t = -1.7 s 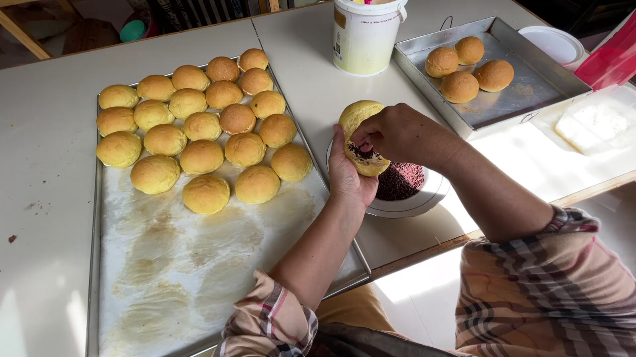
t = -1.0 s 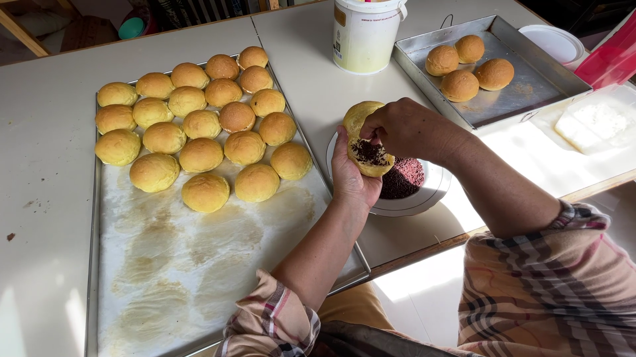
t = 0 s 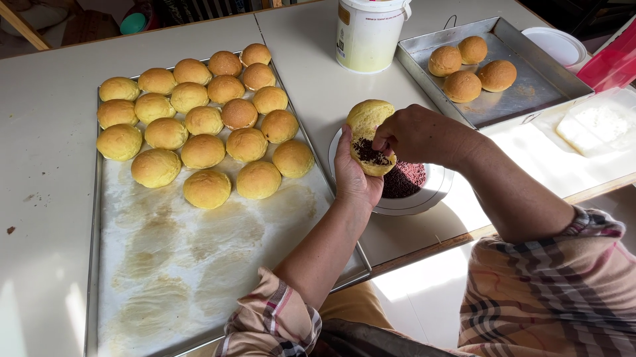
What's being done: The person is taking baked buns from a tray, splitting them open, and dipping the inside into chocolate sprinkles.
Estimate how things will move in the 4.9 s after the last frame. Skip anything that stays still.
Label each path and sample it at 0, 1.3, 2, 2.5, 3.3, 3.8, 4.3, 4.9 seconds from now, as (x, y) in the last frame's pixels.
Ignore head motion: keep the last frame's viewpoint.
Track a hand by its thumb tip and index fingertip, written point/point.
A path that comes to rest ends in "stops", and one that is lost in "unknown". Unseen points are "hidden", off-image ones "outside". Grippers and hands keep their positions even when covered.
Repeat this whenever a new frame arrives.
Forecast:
golden bun: (372, 138) (369, 138) (363, 138) (365, 141) (369, 147) (372, 158) (364, 154) (108, 294)
left hand: (346, 124)/(365, 127) (344, 124)/(360, 123) (338, 126)/(355, 126) (343, 124)/(356, 124) (338, 129)/(360, 128) (360, 130)/(368, 130) (345, 127)/(357, 133) (120, 269)/(93, 266)
right hand: (387, 142)/(380, 151) (399, 155)/(364, 160) (414, 134)/(390, 136) (404, 151)/(375, 148) (411, 132)/(397, 112) (394, 154)/(381, 142) (419, 142)/(404, 137) (398, 157)/(391, 152)

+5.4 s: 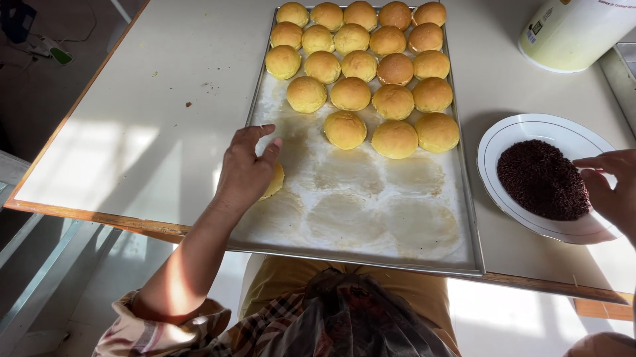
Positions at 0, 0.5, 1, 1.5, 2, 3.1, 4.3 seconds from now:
golden bun: (345, 130) (345, 130) (345, 130) (345, 130) (354, 128) (343, 120) (563, 160)
left hand: (275, 141)/(272, 130) (263, 171)/(265, 169) (262, 168)/(259, 169) (516, 203)/(535, 206) (392, 130)/(355, 95) (362, 112)/(338, 100) (558, 109)/(554, 126)
right hand: (590, 170)/(576, 163) (583, 171)/(571, 166) (583, 171)/(574, 168) (609, 165)/(585, 157) (602, 183)/(571, 165) outside (583, 175)/(624, 129)

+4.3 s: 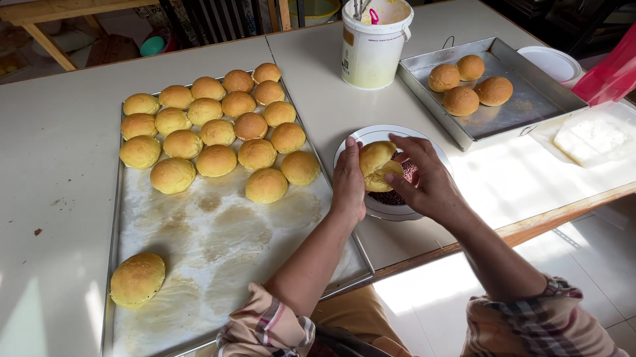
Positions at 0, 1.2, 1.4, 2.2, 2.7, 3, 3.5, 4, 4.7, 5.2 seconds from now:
golden bun: (380, 166) (382, 166) (380, 167) (347, 154) (356, 152) (358, 150) (357, 150) (362, 152) (385, 154) (388, 162)
left hand: (349, 135)/(364, 142) (359, 140)/(372, 140) (358, 143)/(368, 137) (329, 138)/(326, 135) (353, 139)/(328, 132) (346, 137)/(325, 133) (341, 140)/(324, 135) (330, 138)/(344, 138) (391, 148)/(358, 116) (398, 145)/(365, 141)
right hand: (386, 176)/(391, 137) (374, 153)/(371, 137) (380, 153)/(377, 130) (393, 170)/(388, 165) (382, 137)/(377, 131) (369, 140)/(364, 133) (377, 134)/(373, 126) (406, 129)/(404, 125) (415, 156)/(400, 144) (416, 156)/(393, 150)

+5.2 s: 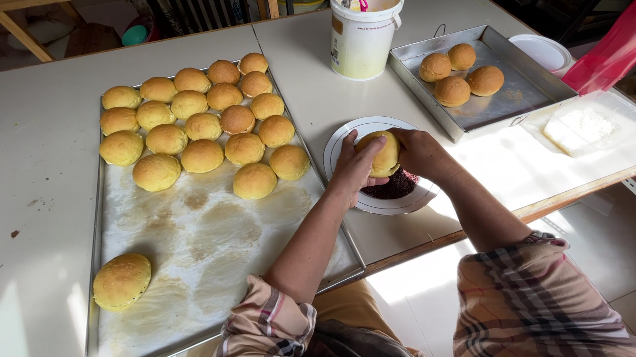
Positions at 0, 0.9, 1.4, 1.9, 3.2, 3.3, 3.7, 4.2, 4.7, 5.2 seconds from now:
golden bun: (378, 154) (291, 184) (183, 274) stops
left hand: (386, 136)/(354, 132) (284, 175)/(276, 155) (175, 266)/(174, 240) (189, 236)/(183, 215) (184, 260)/(202, 271) (185, 255)/(211, 263) (282, 188)/(304, 180) (358, 184)/(369, 179) (337, 183)/(353, 176) (292, 173)/(284, 157)
right hand: (406, 147)/(383, 142) (385, 143)/(395, 144) (396, 152)/(387, 153) (391, 155)/(393, 153) (395, 159)/(392, 157) (397, 158)/(394, 156) (403, 155)/(397, 154) (379, 175)/(377, 148) (367, 176)/(374, 158) (390, 183)/(387, 177)

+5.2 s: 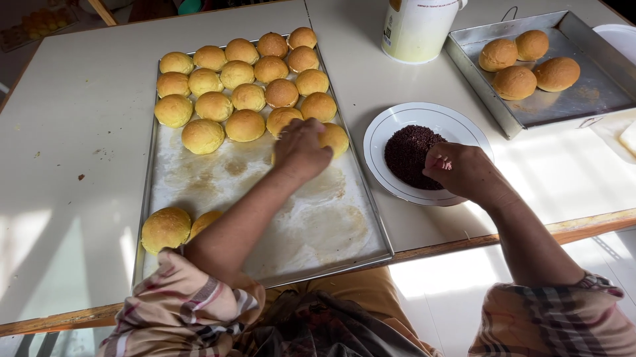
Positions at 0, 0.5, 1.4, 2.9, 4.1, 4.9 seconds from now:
golden bun: (290, 153) (293, 157) (373, 161) (388, 149) (393, 151) (371, 140)
white plate of chocolate sprinkles: (428, 154) (428, 154) (428, 154) (428, 166) (423, 176) (423, 176)
left hand: (329, 150)/(323, 133) (308, 171)/(288, 145) (383, 152)/(346, 137) (375, 129)/(386, 136) (374, 130)/(396, 137) (346, 120)/(365, 128)
right hand: (430, 172)/(428, 165) (435, 152)/(434, 146) (417, 125)/(404, 124) (421, 166)/(407, 158) (458, 118)/(437, 124) (408, 187)/(401, 172)

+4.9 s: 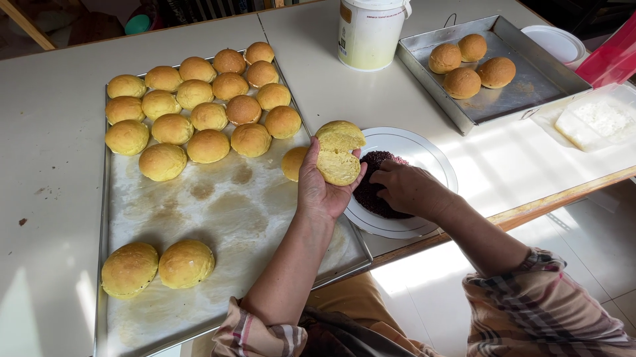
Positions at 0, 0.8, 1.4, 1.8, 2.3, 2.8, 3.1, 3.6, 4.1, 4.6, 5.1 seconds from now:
golden bun: (339, 153) (363, 153) (365, 153) (365, 152) (368, 152) (367, 152) (357, 149) (366, 155) stops
left hand: (312, 137)/(332, 142) (342, 139)/(355, 141) (343, 142)/(358, 142) (344, 146)/(360, 146) (345, 145)/(362, 144) (342, 142)/(356, 142) (337, 141)/(335, 136) (344, 144)/(356, 146) (340, 142)/(354, 144) (345, 147)/(358, 148) (338, 146)/(359, 147)
right hand: (379, 195)/(372, 180) (384, 153)/(380, 155) (366, 149)/(360, 150) (365, 157)/(358, 161) (374, 152)/(371, 157) (381, 152)/(376, 155) (397, 163)/(393, 166) (375, 149)/(368, 153) (385, 155)/(378, 162) (379, 153)/(373, 158) (396, 151)/(379, 149)

